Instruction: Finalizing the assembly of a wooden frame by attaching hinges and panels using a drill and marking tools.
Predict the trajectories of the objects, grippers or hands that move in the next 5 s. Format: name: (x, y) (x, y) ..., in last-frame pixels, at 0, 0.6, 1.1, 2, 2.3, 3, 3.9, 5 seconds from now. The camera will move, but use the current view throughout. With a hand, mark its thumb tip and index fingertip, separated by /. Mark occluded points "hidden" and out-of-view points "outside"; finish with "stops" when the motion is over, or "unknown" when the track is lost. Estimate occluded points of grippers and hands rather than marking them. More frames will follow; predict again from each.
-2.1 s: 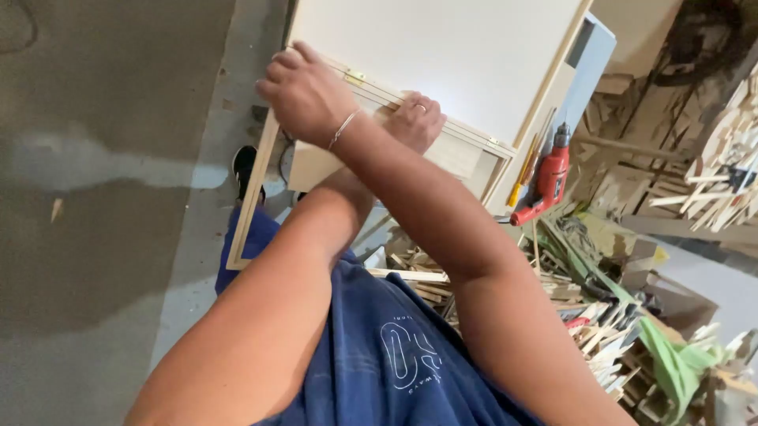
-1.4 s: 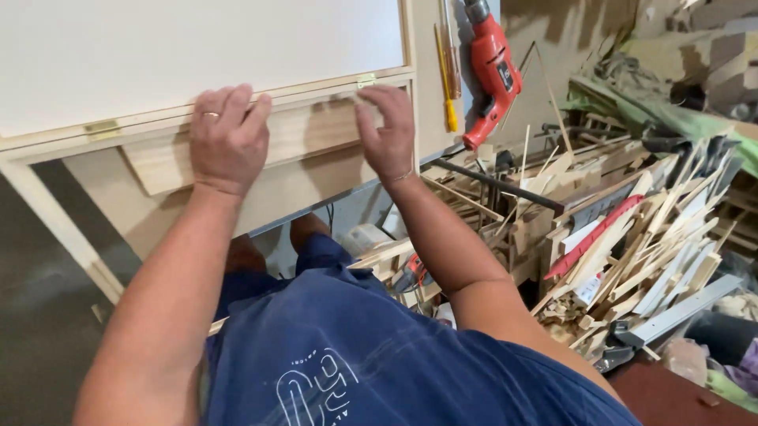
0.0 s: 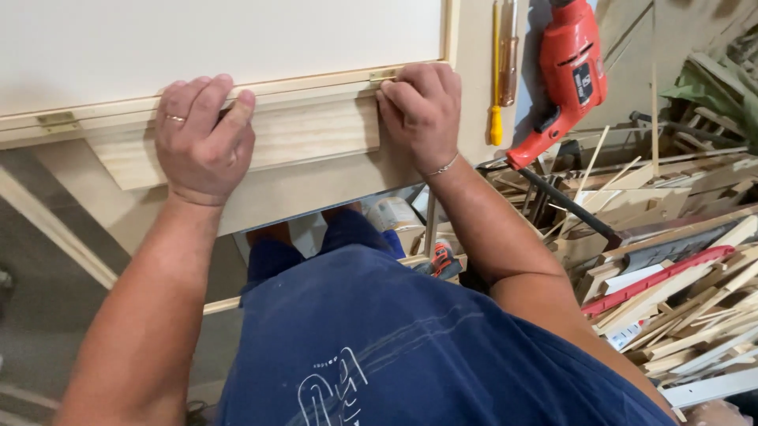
red electric drill: (572, 71) (572, 71) (572, 71) (572, 71) (572, 71) (572, 71) (563, 62) (564, 162)
left hand: (234, 96)/(252, 97) (227, 104)/(247, 95) (226, 109)/(249, 99) (201, 108)/(183, 109) (185, 114)/(182, 113) (188, 109)/(164, 105) (244, 102)/(253, 91) (240, 102)/(254, 94)
right hand: (380, 88)/(389, 92) (378, 82)/(389, 92) (378, 97)/(385, 93) (104, 163)/(72, 145) (104, 168)/(73, 152) (116, 154)/(92, 141) (544, 120)/(554, 118) (566, 232)/(593, 196)

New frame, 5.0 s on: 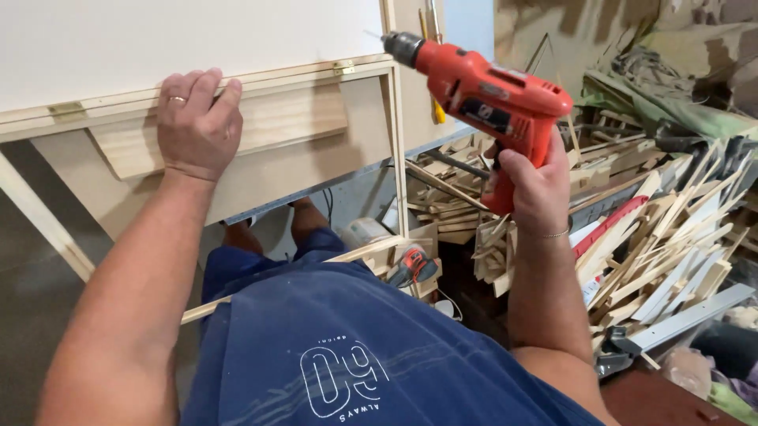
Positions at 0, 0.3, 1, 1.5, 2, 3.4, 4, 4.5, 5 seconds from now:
red electric drill: (488, 97) (450, 102) (445, 93) (445, 93) (432, 97) (450, 96) (445, 93) (438, 95) (448, 105)
right hand: (503, 156)/(516, 127) (470, 153)/(486, 110) (470, 145)/(487, 90) (466, 146)/(484, 93) (450, 150)/(471, 94) (473, 151)/(493, 88) (467, 144)/(489, 82) (462, 147)/(482, 85) (472, 164)/(494, 93)

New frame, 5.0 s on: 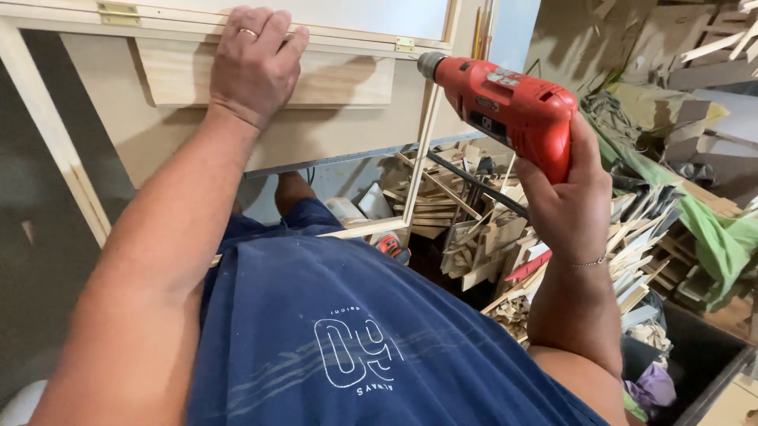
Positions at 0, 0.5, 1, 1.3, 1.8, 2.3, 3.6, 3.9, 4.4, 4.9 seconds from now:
red electric drill: (505, 106) (382, 63) (268, 42) (244, 36) (246, 37) (177, 45) (183, 26) (177, 19) (152, 2) (157, 1)
left hand: (285, 40)/(303, 30) (278, 42)/(295, 44) (273, 64)/(289, 66) (272, 61)/(296, 59) (269, 56)/(307, 47) (274, 49)/(310, 41) (274, 50)/(302, 51) (278, 53)/(305, 55) (276, 50)/(300, 54) (276, 46)/(297, 51)
right hand: (526, 165)/(567, 106) (432, 139)/(452, 75) (336, 119)/(325, 26) (314, 113)/(299, 17) (317, 112)/(299, 15) (265, 122)/(220, 2) (280, 113)/outside (281, 108)/outside (261, 93)/outside (262, 89)/outside

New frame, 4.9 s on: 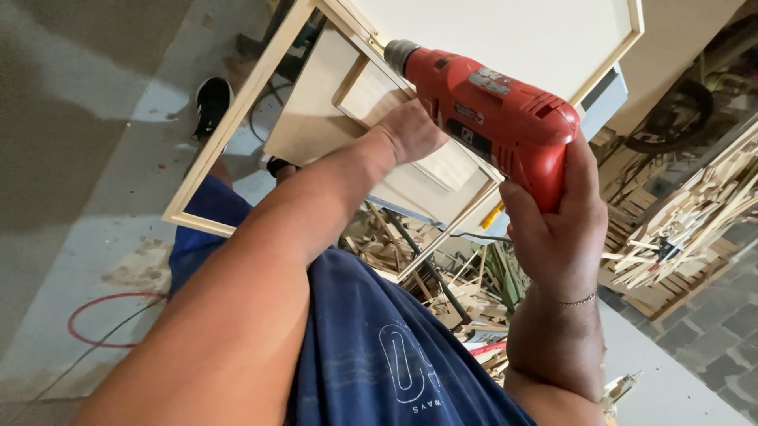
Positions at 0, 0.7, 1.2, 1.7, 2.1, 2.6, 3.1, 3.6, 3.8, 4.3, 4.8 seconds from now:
red electric drill: (493, 111) (491, 108) (477, 106) (473, 102) (474, 101) (471, 99) (466, 100) (514, 146) (599, 211) (596, 298) (519, 225)
left hand: (419, 120)/(429, 131) (415, 119)/(427, 130) (415, 117)/(427, 128) (413, 116)/(426, 126) (413, 117)/(427, 127) (413, 115)/(425, 124) (410, 115)/(421, 123) (409, 117)/(418, 126) (435, 112)/(435, 117) (436, 125)/(454, 127) (429, 123)/(435, 120)
right hand: (517, 192)/(561, 122) (513, 190)/(559, 118) (502, 186)/(549, 117) (500, 184)/(546, 112) (497, 184)/(548, 110) (492, 181)/(542, 111) (489, 180)/(539, 107) (533, 234)/(588, 173) (601, 293)/(647, 255) (579, 335)/(567, 316) (514, 248)/(502, 234)

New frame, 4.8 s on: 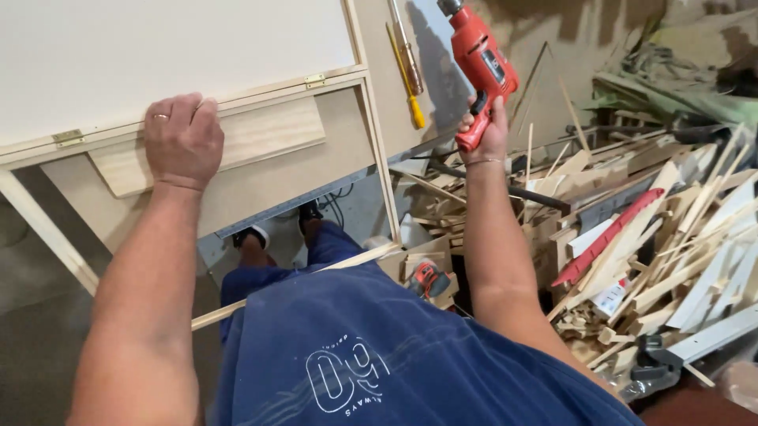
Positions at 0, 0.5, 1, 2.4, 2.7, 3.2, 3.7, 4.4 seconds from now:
red electric drill: (483, 66) (469, 64) (464, 64) stops
left hand: (212, 112)/(212, 105) (213, 113)/(209, 104) (214, 114)/(211, 102) (203, 127)/(208, 93) (202, 131)/(207, 89) (188, 157)/(176, 137) (38, 339)/(35, 337) outside
right hand: (502, 96)/(473, 96) (487, 94)/(465, 94) (470, 98)/(477, 99) (261, 142)/(265, 96) (238, 132)/(239, 89) (246, 114)/(244, 89) (233, 87)/(257, 80) (212, 105)/(243, 100)

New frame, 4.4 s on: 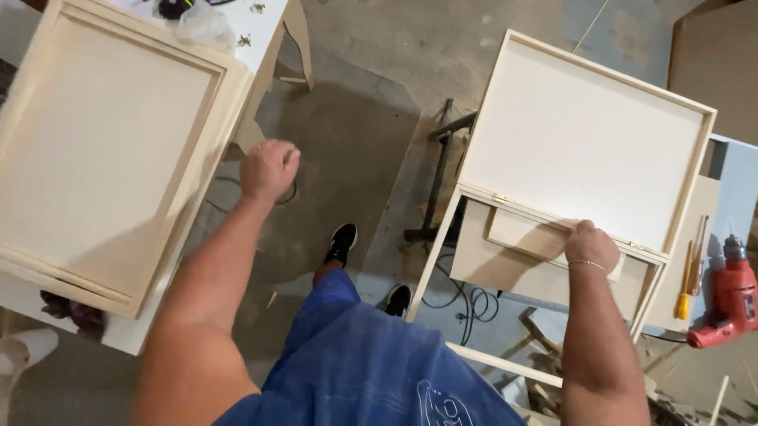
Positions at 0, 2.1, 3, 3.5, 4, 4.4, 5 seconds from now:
right hand: (573, 228)/(582, 235) (569, 233)/(571, 239) (560, 234)/(566, 228) (568, 230)/(558, 231) (569, 232)/(567, 233) (573, 233)/(575, 241) (568, 234)/(578, 231)

